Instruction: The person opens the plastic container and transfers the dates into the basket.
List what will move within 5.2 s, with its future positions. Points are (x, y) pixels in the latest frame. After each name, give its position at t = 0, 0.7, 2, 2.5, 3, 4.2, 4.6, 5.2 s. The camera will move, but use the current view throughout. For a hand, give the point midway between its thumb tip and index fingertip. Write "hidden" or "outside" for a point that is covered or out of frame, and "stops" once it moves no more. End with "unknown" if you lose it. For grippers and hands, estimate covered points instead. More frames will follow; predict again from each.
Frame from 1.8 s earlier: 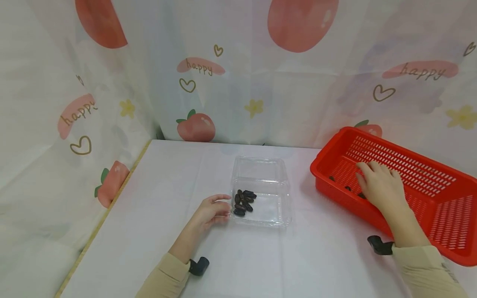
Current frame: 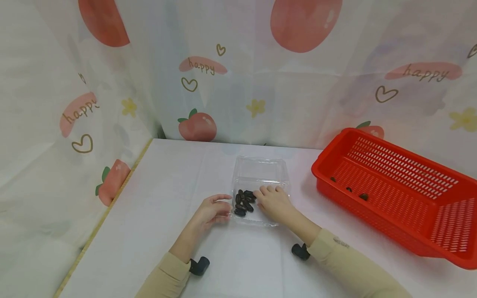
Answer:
dark brown date: (250, 194) (249, 193) (250, 193) (249, 194) (249, 194) (256, 187) (277, 175) (326, 158)
right hand: (265, 199) (266, 195) (267, 195) (265, 195) (263, 195) (270, 188) (291, 177) (338, 163)

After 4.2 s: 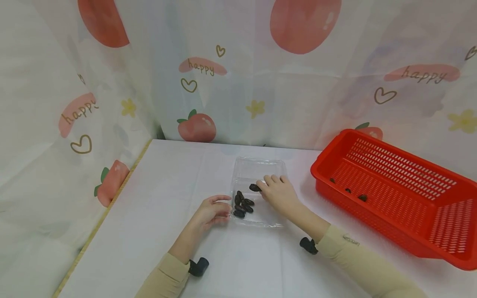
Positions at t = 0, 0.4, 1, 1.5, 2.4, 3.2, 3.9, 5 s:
dark brown date: (255, 188) (276, 176) (326, 159) (347, 163) (341, 180) stops
right hand: (269, 189) (290, 178) (338, 164) (357, 165) (359, 172) (333, 161) (272, 190) (261, 202)

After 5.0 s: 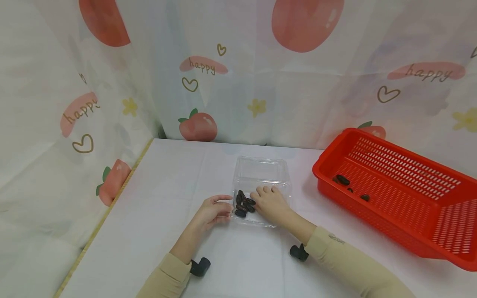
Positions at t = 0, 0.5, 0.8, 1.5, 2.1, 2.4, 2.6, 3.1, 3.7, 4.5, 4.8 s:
dark brown date: (250, 201) (250, 201) (251, 198) (265, 184) (306, 172) (327, 170) (342, 172) (371, 177) (378, 182) (375, 189) (375, 189)
right hand: (262, 201) (261, 201) (261, 198) (276, 186) (318, 175) (338, 176) (352, 177) (379, 181) (386, 187) (384, 181) (360, 174)

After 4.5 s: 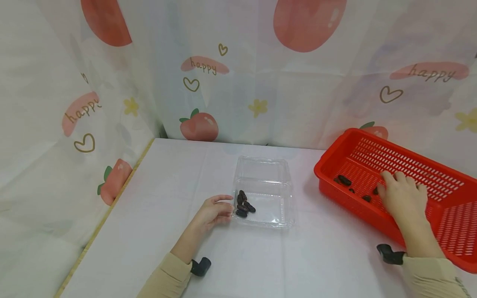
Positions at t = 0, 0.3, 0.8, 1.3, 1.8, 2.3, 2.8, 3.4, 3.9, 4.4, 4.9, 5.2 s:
dark brown date: (250, 207) (250, 207) (250, 207) (250, 207) (249, 207) (250, 206) (250, 205) (258, 193) (290, 179) (336, 164) (364, 170) (367, 173)
right hand: (386, 182) (361, 174) (301, 186) (266, 200) (257, 207) (261, 207) (262, 206) (271, 195) (302, 181) (346, 170) (373, 174) (376, 177)

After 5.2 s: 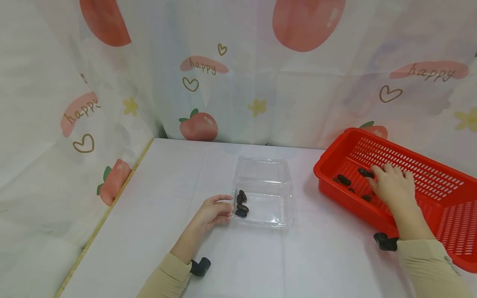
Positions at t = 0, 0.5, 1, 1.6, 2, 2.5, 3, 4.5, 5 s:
dark brown date: (366, 173) (361, 190) stops
dark brown date: (242, 208) (242, 208) (242, 208) (242, 208) (242, 208) (242, 208) (243, 208) (249, 201) (271, 192)
right hand: (376, 176) (375, 179) (370, 173) (319, 172) (282, 189) (256, 205) (253, 210) (261, 200) (284, 193)

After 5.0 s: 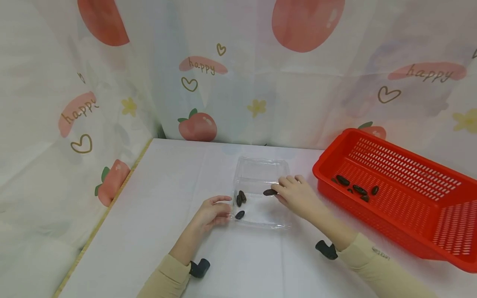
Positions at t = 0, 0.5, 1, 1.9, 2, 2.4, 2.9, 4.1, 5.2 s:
dark brown date: (270, 192) (304, 183) (344, 179) (395, 195) (396, 196) (397, 202) (381, 204) stops
right hand: (283, 193) (317, 185) (357, 183) (407, 201) (409, 203) (410, 205) (406, 198) (281, 196) (253, 214)

